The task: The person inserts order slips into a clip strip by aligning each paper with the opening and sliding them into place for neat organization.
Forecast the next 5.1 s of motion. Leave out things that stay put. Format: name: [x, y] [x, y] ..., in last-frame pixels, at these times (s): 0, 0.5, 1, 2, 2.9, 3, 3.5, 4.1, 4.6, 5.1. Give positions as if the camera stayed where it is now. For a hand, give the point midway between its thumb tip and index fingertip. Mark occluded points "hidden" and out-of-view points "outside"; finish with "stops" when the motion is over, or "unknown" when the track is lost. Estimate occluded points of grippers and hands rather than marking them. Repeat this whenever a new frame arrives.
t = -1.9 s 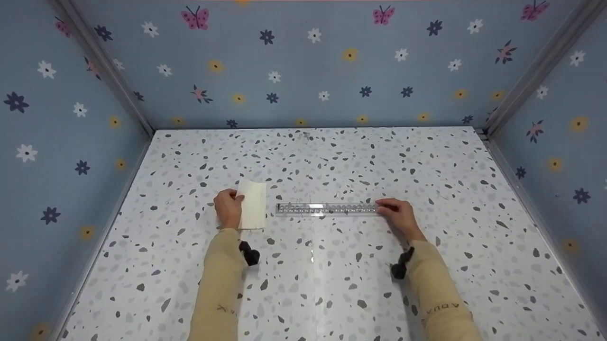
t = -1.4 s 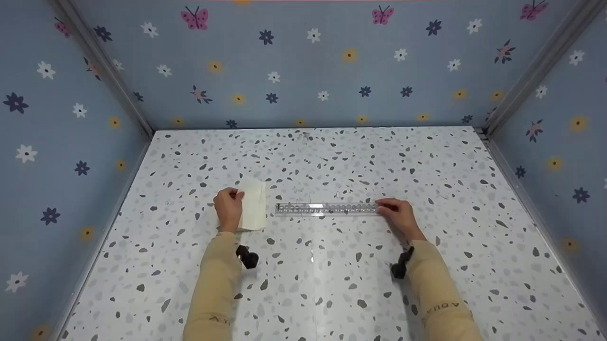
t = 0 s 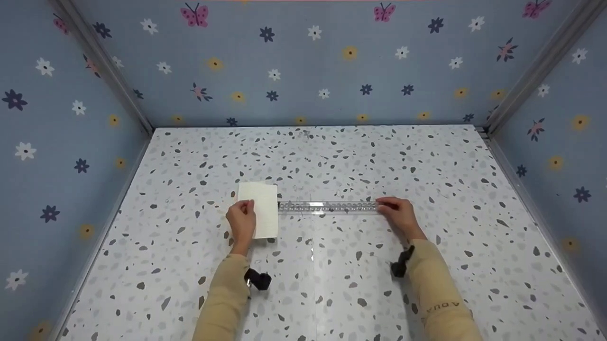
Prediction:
cream paper order slip: [264, 211] [272, 220] [278, 227] [287, 234] [290, 231] [290, 231] [292, 231] [295, 230] [299, 231] [303, 231]
left hand: [246, 197] [255, 206] [262, 213] [269, 222] [273, 217] [273, 217] [275, 215] [278, 215] [282, 214] [287, 215]

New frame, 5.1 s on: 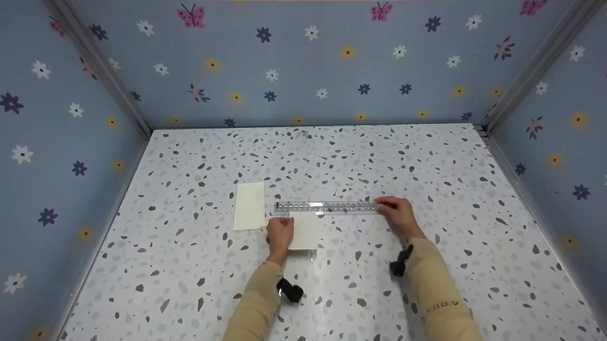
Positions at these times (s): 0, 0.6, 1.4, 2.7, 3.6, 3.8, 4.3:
cream paper order slip: [302, 231] [307, 230] [314, 230] [321, 230] [328, 230] [330, 231] [333, 230]
left hand: [286, 215] [290, 215] [297, 215] [303, 215] [310, 215] stops

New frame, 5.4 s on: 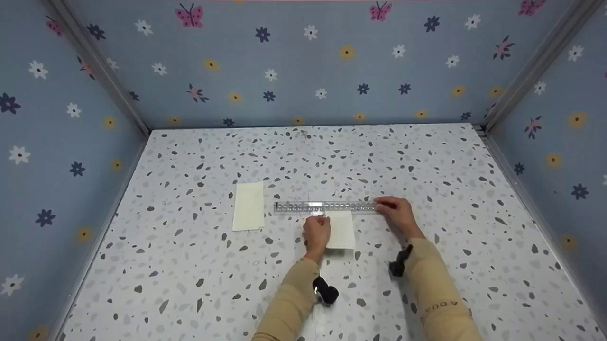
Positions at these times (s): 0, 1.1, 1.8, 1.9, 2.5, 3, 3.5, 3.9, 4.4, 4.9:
cream paper order slip: [340, 230] [348, 230] [354, 230] [354, 230] [358, 230] [361, 230] [365, 230] [367, 230] [370, 230] [372, 230]
left hand: [322, 215] [329, 214] [335, 214] [336, 215] [340, 215] [343, 215] [346, 215] [348, 215] [350, 215] [353, 215]

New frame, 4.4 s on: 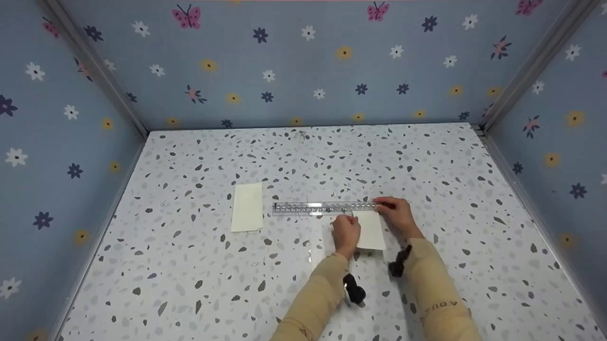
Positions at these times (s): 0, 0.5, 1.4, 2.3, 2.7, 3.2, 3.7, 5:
left hand: [349, 215] [352, 216] [355, 216] [356, 215] [356, 215] [351, 213] [347, 210] [322, 203]

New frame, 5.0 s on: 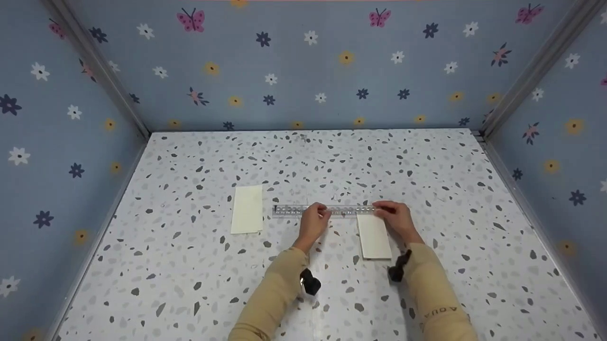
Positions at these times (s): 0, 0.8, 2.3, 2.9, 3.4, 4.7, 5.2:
left hand: [322, 206] [286, 194] [242, 191] [238, 192] stops

